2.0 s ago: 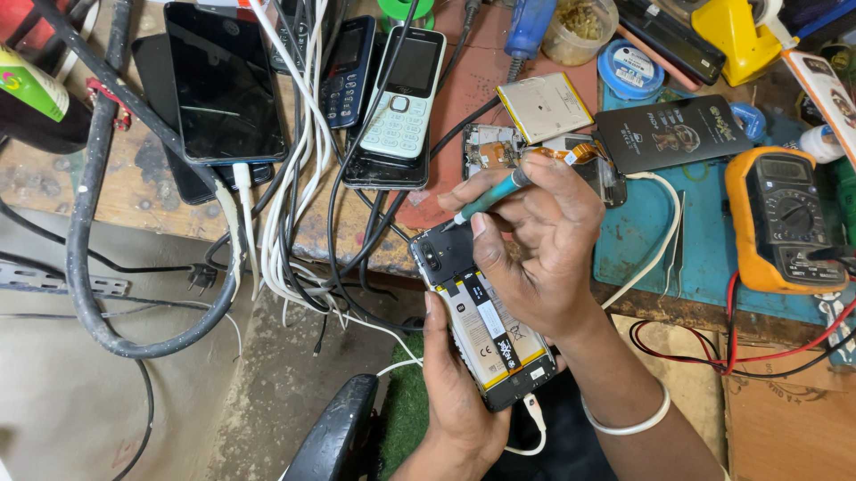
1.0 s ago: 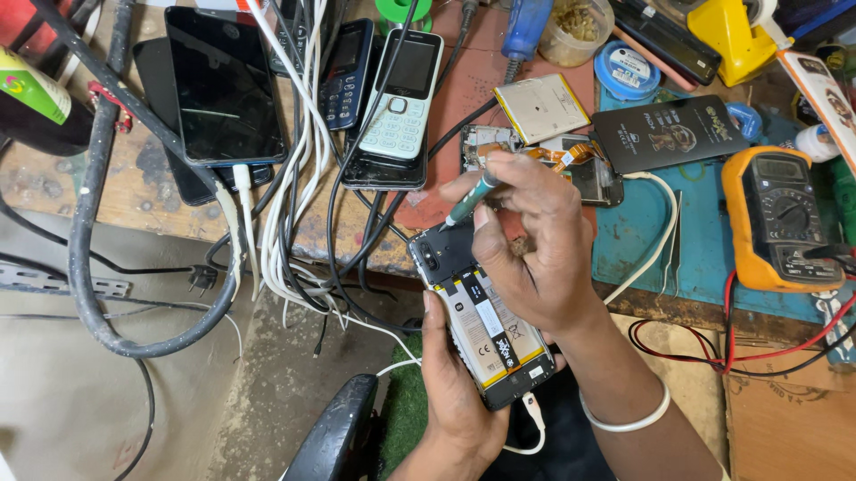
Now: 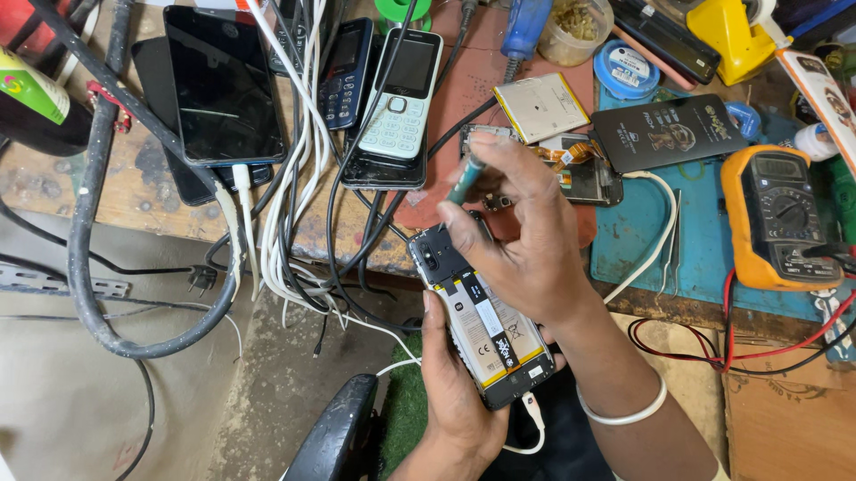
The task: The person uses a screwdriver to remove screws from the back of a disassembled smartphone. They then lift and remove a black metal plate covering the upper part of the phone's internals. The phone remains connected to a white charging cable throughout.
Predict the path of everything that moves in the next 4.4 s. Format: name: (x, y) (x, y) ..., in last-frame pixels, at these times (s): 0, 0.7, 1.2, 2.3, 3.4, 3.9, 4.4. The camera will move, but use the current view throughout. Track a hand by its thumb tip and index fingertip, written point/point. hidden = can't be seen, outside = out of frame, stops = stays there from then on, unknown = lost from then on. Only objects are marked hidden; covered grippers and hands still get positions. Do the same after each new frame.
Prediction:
teal precision screwdriver: (463, 184) (507, 180) (523, 177) (452, 204) (439, 218) (416, 234) (420, 207)
left hand: (424, 296)/(501, 280) (421, 300)/(509, 286) (422, 301)/(512, 286) (421, 303)/(478, 275) (418, 309)/(475, 281) (418, 310)/(470, 282) (417, 312)/(477, 285)
right hand: (454, 213)/(492, 145) (484, 215)/(555, 141) (498, 212)/(576, 139) (435, 237)/(489, 171) (430, 250)/(470, 193) (414, 261)/(437, 207) (418, 237)/(444, 172)

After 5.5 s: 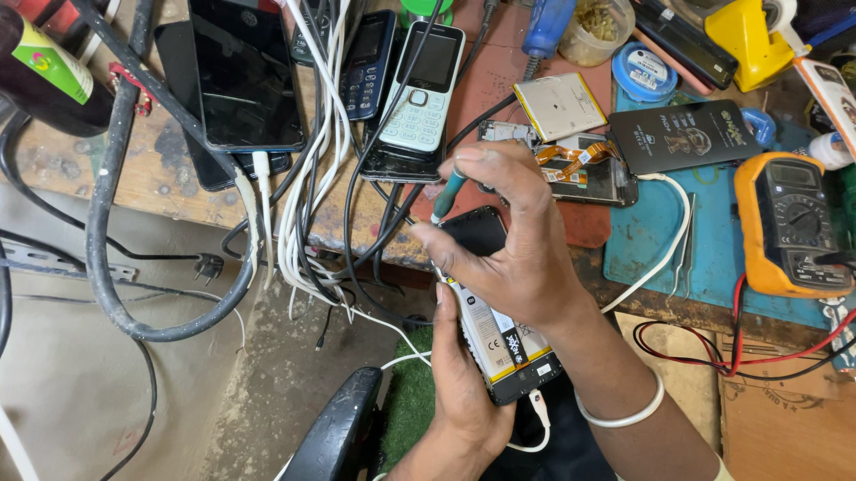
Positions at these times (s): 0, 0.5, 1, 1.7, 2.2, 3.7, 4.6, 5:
opened smartphone with exposed battery: (494, 307) (495, 310) (494, 310) (496, 313) (495, 315) (495, 323) stops
teal precision screwdriver: (449, 192) (471, 184) (536, 163) (549, 159) (569, 147) (469, 258) stops
black metal cover plate: (473, 234) (468, 243) (466, 244) (469, 243) (467, 245) (464, 251) stops
left hand: (437, 293)/(491, 272) (438, 295)/(490, 273) (433, 295)/(526, 285) (433, 298)/(529, 289) (432, 298)/(529, 291) (433, 308)/(485, 278) (431, 307)/(499, 279) (430, 309)/(488, 279)
right hand: (440, 223)/(480, 159) (452, 224)/(513, 150) (507, 202)/(602, 114) (516, 193)/(619, 113) (533, 174)/(645, 101) (461, 288)/(510, 218) (447, 286)/(508, 212) (457, 289)/(509, 224)

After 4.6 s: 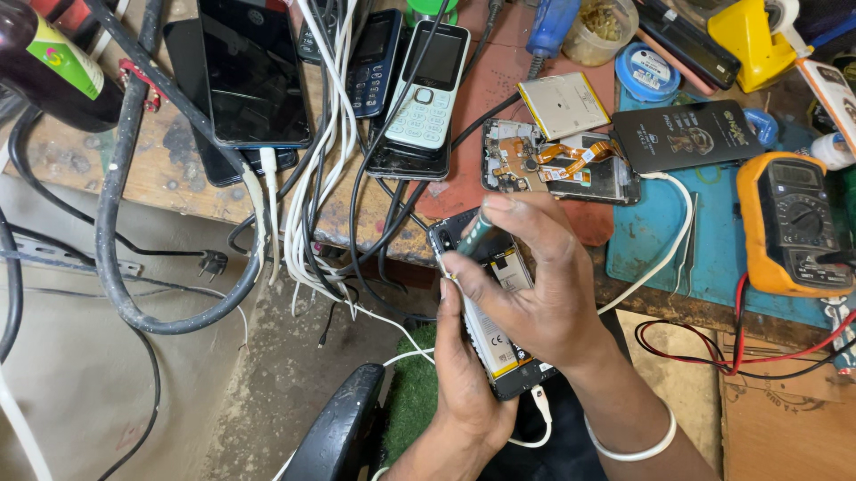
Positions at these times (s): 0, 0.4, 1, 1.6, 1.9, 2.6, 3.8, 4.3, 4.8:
teal precision screwdriver: (473, 234) (476, 237) (557, 184) (557, 158) (579, 155) (567, 161) (547, 157) (574, 155) (552, 140)
left hand: (440, 288)/(500, 265) (439, 290)/(490, 265) (437, 287)/(521, 277) stops
right hand: (456, 266)/(508, 201) (464, 269)/(508, 211) (522, 218)/(627, 147) (526, 187)/(627, 121) (545, 179)/(649, 117) (531, 190)/(639, 128) (515, 186)/(621, 115) (536, 183)/(662, 110) (519, 175)/(549, 122)

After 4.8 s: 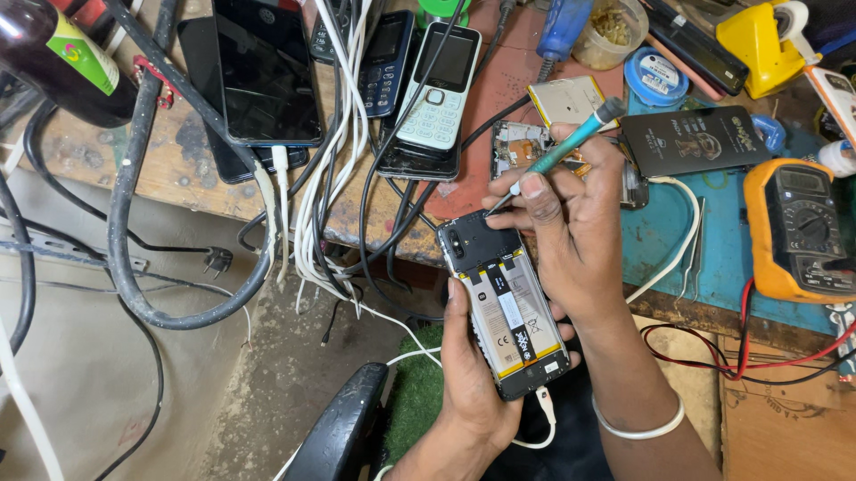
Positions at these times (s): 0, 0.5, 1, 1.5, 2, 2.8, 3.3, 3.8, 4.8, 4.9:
teal precision screwdriver: (562, 150) (593, 178) (539, 232) (522, 235) (527, 231) (528, 225) (529, 232) (580, 200) (635, 124) (614, 131)
left hand: (445, 287)/(531, 277) (443, 286)/(530, 279) (447, 290)/(503, 267) (447, 291)/(506, 269) (449, 292)/(507, 272) (449, 291)/(506, 269) (449, 291)/(508, 271) (448, 292)/(525, 275) (447, 288)/(536, 282) (447, 288)/(537, 282)
right hand: (532, 181)/(559, 133) (553, 201)/(587, 160) (513, 257)/(599, 194) (510, 260)/(567, 209) (509, 258)/(572, 194) (503, 252)/(563, 189) (507, 257)/(576, 180) (545, 225)/(658, 157) (628, 144)/(617, 117) (590, 163)/(577, 145)

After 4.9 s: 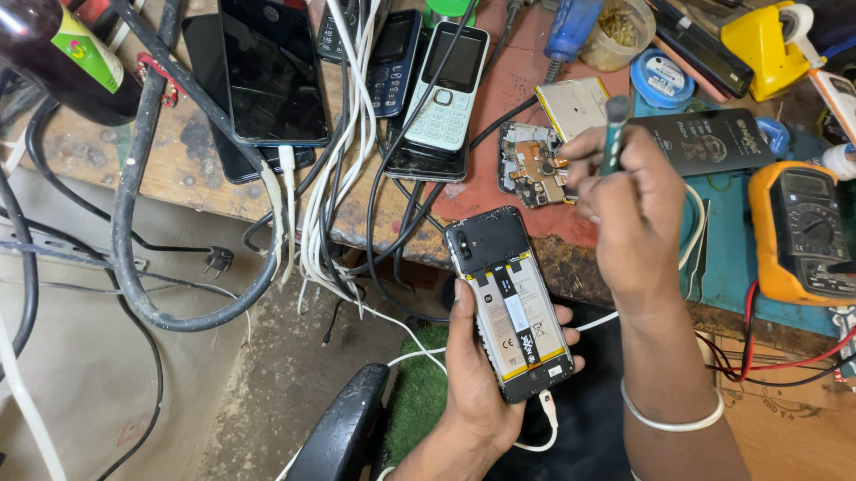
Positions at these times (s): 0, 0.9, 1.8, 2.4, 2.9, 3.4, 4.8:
opened smartphone with exposed battery: (510, 305) (522, 320) (514, 320) (528, 322) (527, 328) (541, 331) (540, 340)
teal precision screwdriver: (611, 144) (557, 214) (709, 89) (779, 33) outside (604, 237) (690, 191)
black metal cover plate: (487, 239) (506, 250) (496, 250) (515, 252) (513, 258) (533, 260) (594, 204)
left hand: (453, 288)/(538, 283) (462, 296)/(560, 309) (455, 297)/(552, 308) (468, 299)/(564, 307) (466, 302)/(566, 314) (479, 305)/(578, 321) (484, 312)/(577, 328)
right hand: (589, 173)/(577, 156) (516, 229)/(511, 207) (790, 18)/(817, 12) (759, 68)/(768, 59) (784, 32)/(802, 21) (555, 294)/(593, 211) (623, 205)/(683, 191)

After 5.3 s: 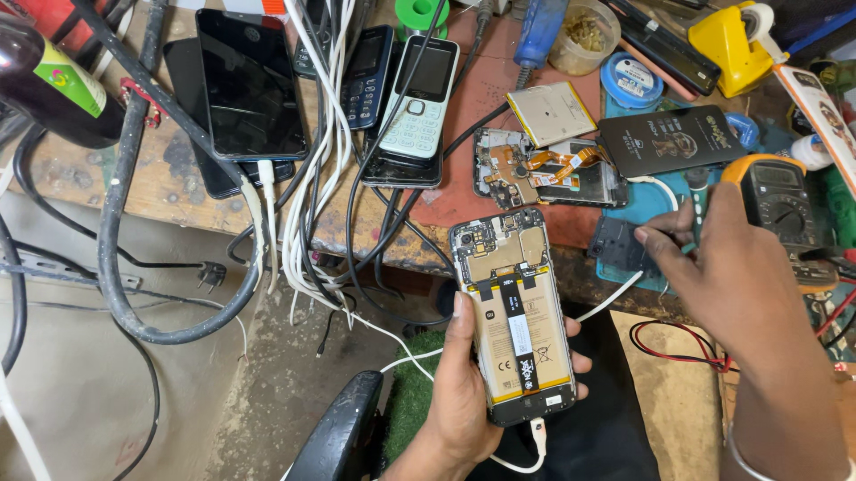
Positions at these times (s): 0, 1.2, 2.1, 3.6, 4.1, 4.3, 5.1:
opened smartphone with exposed battery: (514, 317) (520, 331) (525, 346) (526, 358) (530, 365) (531, 368) (530, 376)
teal precision screwdriver: (697, 207) (621, 249) (709, 325) (657, 361) (598, 395) (627, 374) (624, 401)
black metal cover plate: (622, 246) (657, 272) stops
left hand: (452, 299)/(550, 296) (463, 313)/(556, 322) (467, 333)/(552, 328) (469, 337)/(556, 355) (475, 345)/(547, 359) (474, 343)/(557, 370) (468, 350)/(552, 381)
right hand: (647, 242)/(699, 221) (549, 288)/(595, 262) (643, 330)/(677, 309) (607, 358)/(628, 336) (561, 364)/(586, 351) (579, 363)/(602, 342) (578, 386)/(602, 373)

